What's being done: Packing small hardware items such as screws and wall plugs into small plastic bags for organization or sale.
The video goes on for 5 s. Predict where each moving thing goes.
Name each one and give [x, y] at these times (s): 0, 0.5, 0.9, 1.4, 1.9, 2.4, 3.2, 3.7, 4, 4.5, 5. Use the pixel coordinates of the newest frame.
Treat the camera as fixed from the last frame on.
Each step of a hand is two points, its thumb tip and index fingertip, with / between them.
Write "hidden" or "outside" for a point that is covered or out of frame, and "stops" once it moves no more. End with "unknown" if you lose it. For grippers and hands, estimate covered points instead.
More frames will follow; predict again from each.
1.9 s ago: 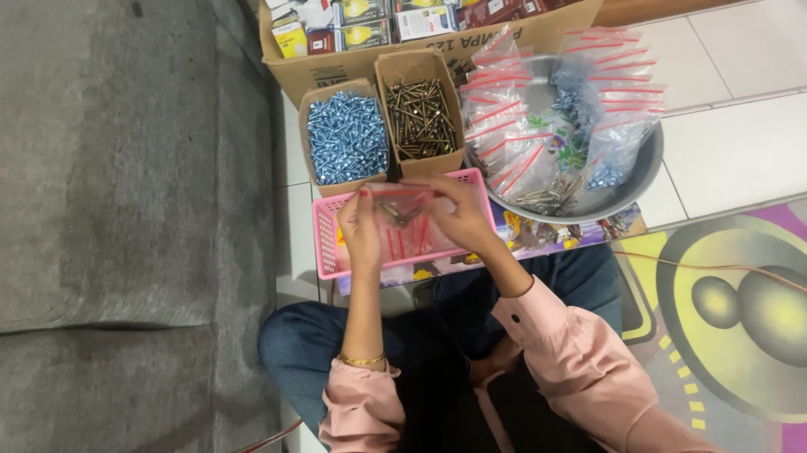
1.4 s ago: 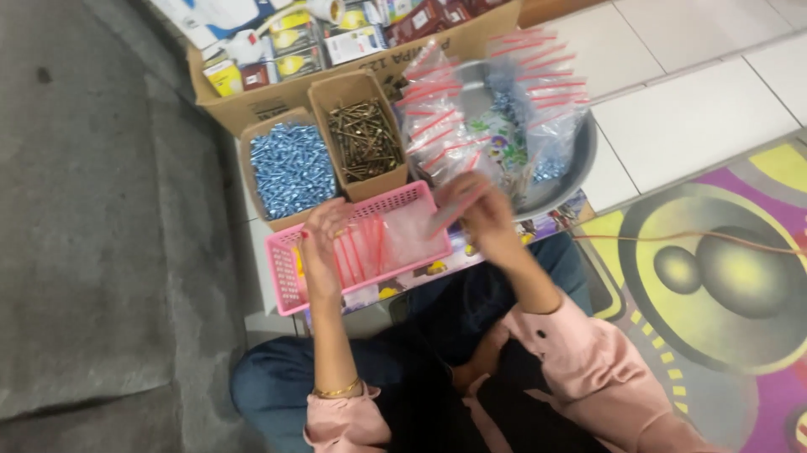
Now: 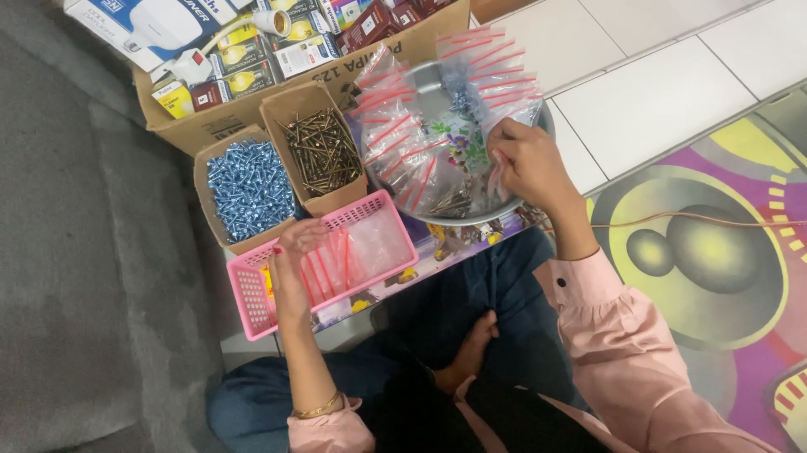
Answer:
clear zip bag with brass screws: [497, 179] [476, 185] [478, 190] [462, 198] stops
left hand: [267, 247]/[317, 222] [269, 247]/[315, 223] [267, 246]/[313, 222] [266, 248]/[315, 224] [257, 242]/[303, 223] [280, 234]/[299, 225] [306, 240]/[313, 225] [306, 241]/[313, 224] [306, 241]/[313, 224] [346, 252]/[330, 227] [340, 243]/[335, 236]
right hand: [496, 156]/[495, 165] [474, 161]/[455, 161] [492, 170]/[467, 157] [498, 180]/[502, 180] [462, 172]/[453, 161] [354, 263]/[338, 260] [368, 266]/[346, 247] [368, 259]/[354, 241] [367, 261]/[365, 238] [356, 209]/[355, 205] [343, 243]/[337, 218]

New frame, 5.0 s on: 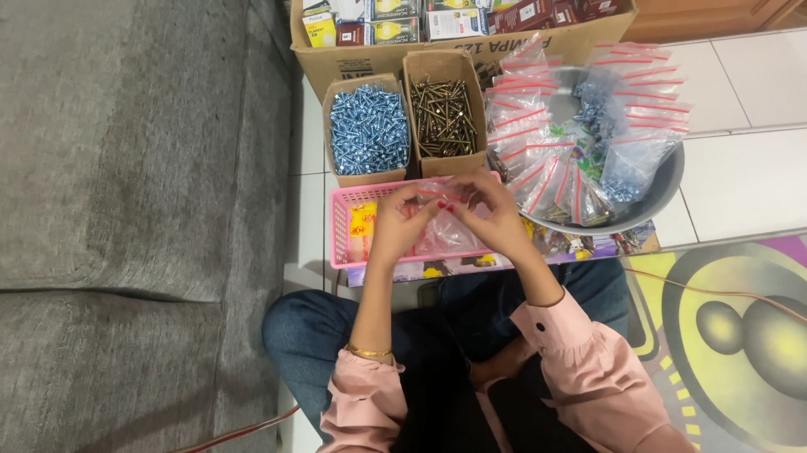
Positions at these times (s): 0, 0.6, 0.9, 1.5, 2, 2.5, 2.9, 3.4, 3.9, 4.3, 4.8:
clear zip bag with red seal: [444, 221] [462, 208] [467, 205] [435, 211] [448, 176] [439, 221] [431, 224] [411, 209] [399, 212] [415, 211] [423, 213]
pinch of brass screws: hidden hidden hidden hidden hidden hidden hidden hidden hidden [449, 93] [419, 179]
left hand: [442, 208]/[438, 200] [449, 210]/[434, 186] [448, 224]/[441, 207] [394, 184]/[402, 173] [431, 188]/[426, 176] [408, 227]/[435, 182] [443, 236]/[431, 186] [434, 216]/[419, 176] [421, 217]/[421, 184] [439, 213]/[434, 178] [442, 226]/[434, 193]
right hand: [447, 209]/[449, 184] [469, 187]/[476, 174] [484, 180]/[489, 176] [469, 189]/[470, 188] [501, 182]/[492, 177] [481, 218]/[467, 215] [445, 220]/[440, 226] [431, 147]/[432, 100] [441, 127]/[441, 126] [453, 101]/[438, 88] [408, 164]/[413, 158]

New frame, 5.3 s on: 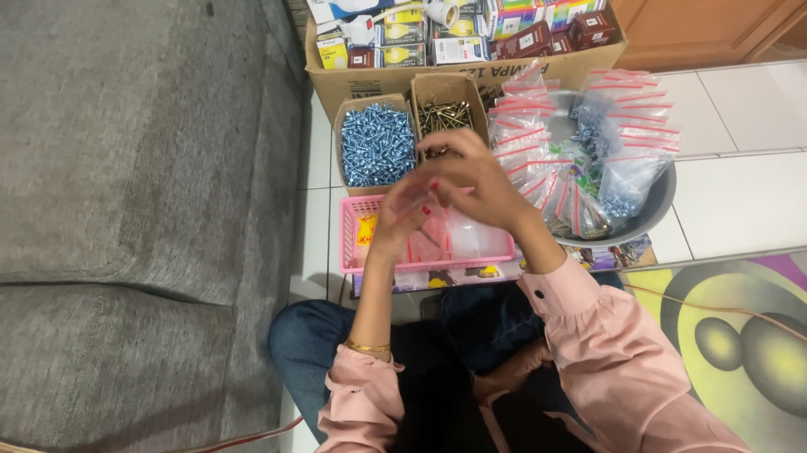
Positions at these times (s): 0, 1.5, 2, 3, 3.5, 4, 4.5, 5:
clear zip bag with red seal: [419, 216] [435, 221] [435, 218] [434, 215] [434, 220] [435, 213] [413, 208] [430, 211]
pinch of brass screws: hidden hidden hidden [462, 123] [435, 201] [422, 217] hidden hidden
left hand: [435, 210]/[427, 175] [453, 220]/[447, 186] [458, 222]/[453, 192] [459, 222]/[451, 186] [457, 226]/[450, 190] [452, 227]/[445, 191] [430, 219]/[409, 178] [452, 213]/[438, 180]
right hand: [426, 183]/[415, 177] [440, 201]/[435, 194] [433, 148]/[425, 142] [450, 128]/[456, 113] [440, 209]/[431, 201] [432, 214]/[414, 177] [439, 162]/[438, 133] [435, 164]/[436, 151]

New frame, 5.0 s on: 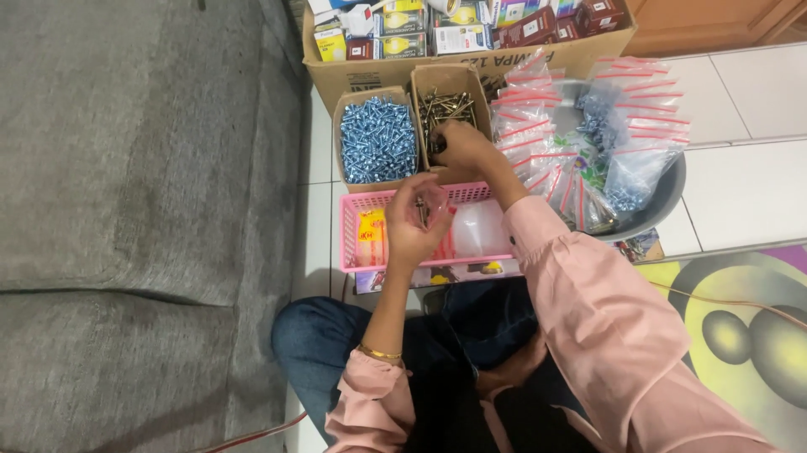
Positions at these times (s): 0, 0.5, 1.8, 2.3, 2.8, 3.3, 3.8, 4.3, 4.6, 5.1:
clear zip bag with red seal: [429, 209] [429, 205] [404, 211] [413, 216] [427, 209] [435, 218] [435, 216] [425, 217] [428, 209] [431, 209]
pinch of brass screws: hidden hidden hidden [439, 121] [452, 140] [448, 197] [445, 181] hidden hidden hidden
left hand: [451, 211]/[437, 177] [451, 201]/[447, 172] [356, 188]/[386, 161] [391, 195]/[408, 169] [450, 216]/[446, 187] [461, 227]/[451, 197] [455, 228]/[450, 195] [439, 218]/[437, 195] [446, 218]/[446, 187] [451, 217]/[454, 190]
right hand: [434, 157]/[436, 144] [430, 164]/[429, 151] [436, 151]/[437, 156] [445, 119]/[439, 120] [463, 123]/[453, 120] [446, 169]/[437, 169] [453, 166]/[446, 161] [430, 192]/[419, 170] [443, 142]/[436, 136] [437, 152]/[433, 145]

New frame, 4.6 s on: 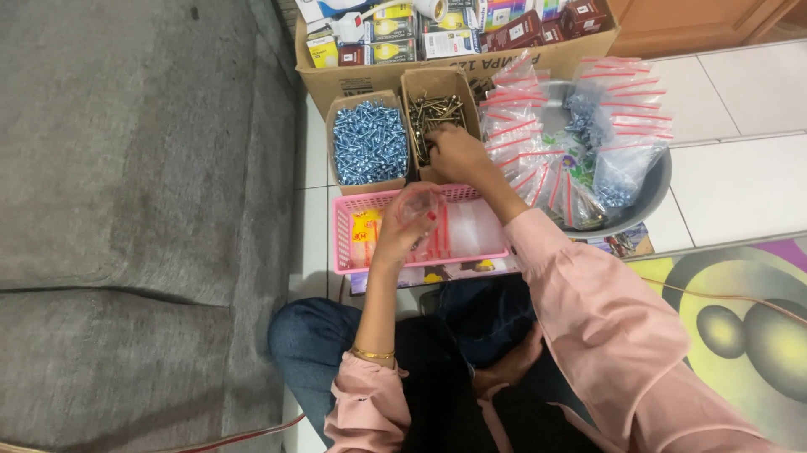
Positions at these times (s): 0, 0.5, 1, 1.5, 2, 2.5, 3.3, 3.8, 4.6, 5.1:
clear zip bag with red seal: [420, 211] [423, 212] [421, 210] [424, 211] [423, 211] [422, 210] [428, 214] [428, 223] [440, 215] [438, 213]
pinch of brass screws: hidden hidden hidden hidden [425, 152] [429, 138] [442, 187] hidden hidden hidden
left hand: [438, 220]/[437, 190] [442, 218]/[445, 193] [439, 218]/[442, 191] [442, 219]/[444, 192] [441, 219]/[442, 192] [443, 221]/[443, 191] [448, 223]/[442, 191] [437, 217]/[439, 187] [426, 195]/[425, 188] [419, 190]/[416, 184]
right hand: [435, 147]/[429, 142] [431, 158]/[427, 152] [431, 161]/[424, 147] [432, 161]/[422, 150] [426, 162]/[421, 160] [420, 146]/[423, 131] [440, 193]/[434, 179] [427, 220]/[412, 202] [456, 187]/[455, 172] [458, 181]/[457, 177]

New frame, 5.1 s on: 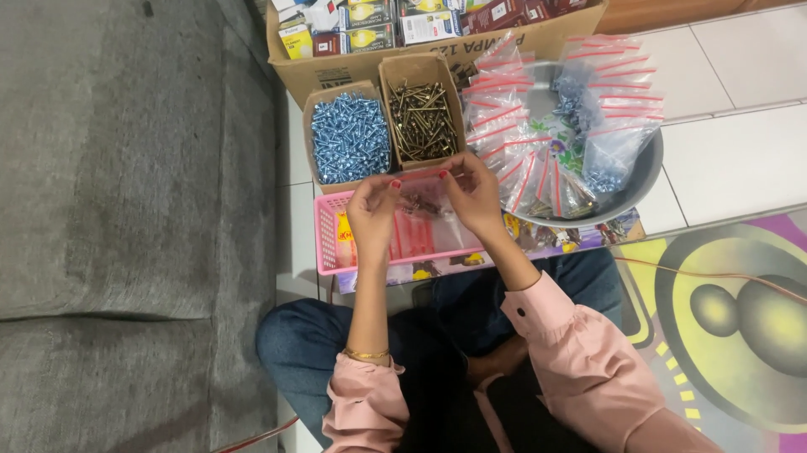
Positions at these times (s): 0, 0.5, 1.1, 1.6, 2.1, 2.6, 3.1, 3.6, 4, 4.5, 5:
clear zip bag with red seal: [422, 208] [422, 208] [424, 216] [424, 218] [429, 212] [426, 209] [411, 210] [569, 169] [642, 172] [567, 190] [569, 188]
left hand: [401, 184]/[397, 178] [401, 185]/[399, 183] [419, 195]/[418, 187] [419, 197]/[420, 191] [411, 190]/[417, 187] [393, 191]/[407, 190] [386, 184]/[406, 182] [379, 190]/[406, 174] [401, 192]/[423, 187] [405, 190]/[422, 190] [421, 209]/[417, 188]
right hand: [442, 173]/[441, 169] [439, 179]/[438, 176] [426, 193]/[424, 187] [424, 196]/[421, 191] [433, 183]/[428, 181] [451, 178]/[441, 149] [414, 211]/[417, 192] [582, 174]/[586, 168] [649, 184]/[664, 173] [553, 216]/[585, 192] [547, 229]/[583, 203]

